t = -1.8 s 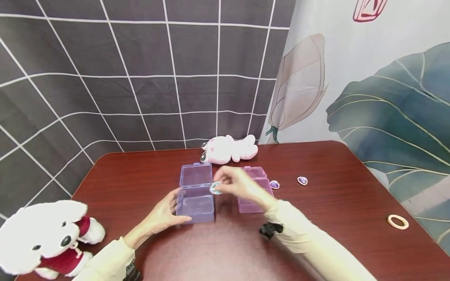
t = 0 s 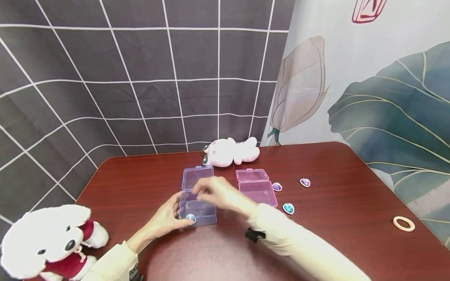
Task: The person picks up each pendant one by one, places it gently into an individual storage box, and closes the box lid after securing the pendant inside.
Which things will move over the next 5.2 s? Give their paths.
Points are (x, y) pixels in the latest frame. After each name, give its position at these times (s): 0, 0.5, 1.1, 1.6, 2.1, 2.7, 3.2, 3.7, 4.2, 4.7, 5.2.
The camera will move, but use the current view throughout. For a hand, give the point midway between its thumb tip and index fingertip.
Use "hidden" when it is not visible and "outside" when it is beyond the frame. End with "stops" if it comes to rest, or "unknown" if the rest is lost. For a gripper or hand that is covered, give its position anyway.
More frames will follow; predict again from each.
teal gem pendant: (288, 208) (288, 208) (291, 203) (237, 181) (191, 201) (188, 207) stops
left hand: (192, 207) (191, 207) (192, 207) (191, 207) (192, 207) (191, 207) (191, 207) (187, 203) (233, 198) (249, 195) (252, 194)
right hand: (201, 197) (289, 199) (295, 204) (241, 180) (194, 199) (192, 204) (194, 208) (203, 193) (278, 168) (308, 176) (310, 180)

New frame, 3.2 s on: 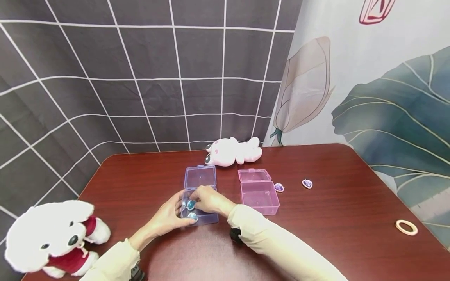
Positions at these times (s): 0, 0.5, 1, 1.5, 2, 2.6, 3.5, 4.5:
purple gem pendant: (307, 183) (307, 183) (307, 183) (307, 183) (308, 184) (308, 184) (257, 194) (251, 207)
left hand: (193, 206) (189, 202) (235, 198) (251, 195) stops
right hand: (196, 207) (206, 192) (281, 169) (311, 177) (312, 181) (310, 184) (259, 196) (254, 209)

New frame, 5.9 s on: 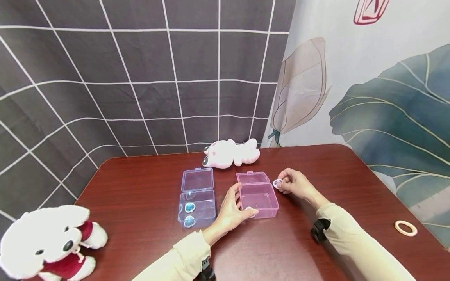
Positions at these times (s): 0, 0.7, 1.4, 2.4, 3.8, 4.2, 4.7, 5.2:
purple gem pendant: (278, 184) (249, 195) (245, 200) stops
left hand: (251, 197) (252, 197) (252, 198) (252, 198) (252, 198) (251, 199) (249, 194) (235, 188)
right hand: (281, 184) (254, 195) (249, 199) (253, 199) (277, 177) (274, 192) (274, 193) (271, 174)

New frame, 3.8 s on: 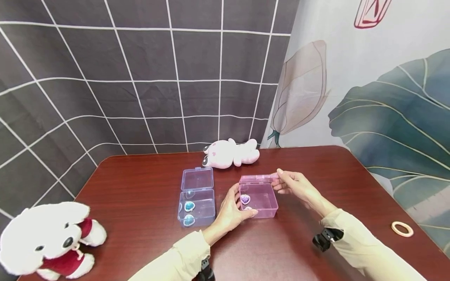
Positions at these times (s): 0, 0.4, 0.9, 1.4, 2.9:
left hand: (251, 198) (251, 198) (249, 194) (235, 187) (189, 207)
right hand: (276, 177) (274, 192) (273, 193) (271, 174) (212, 190)

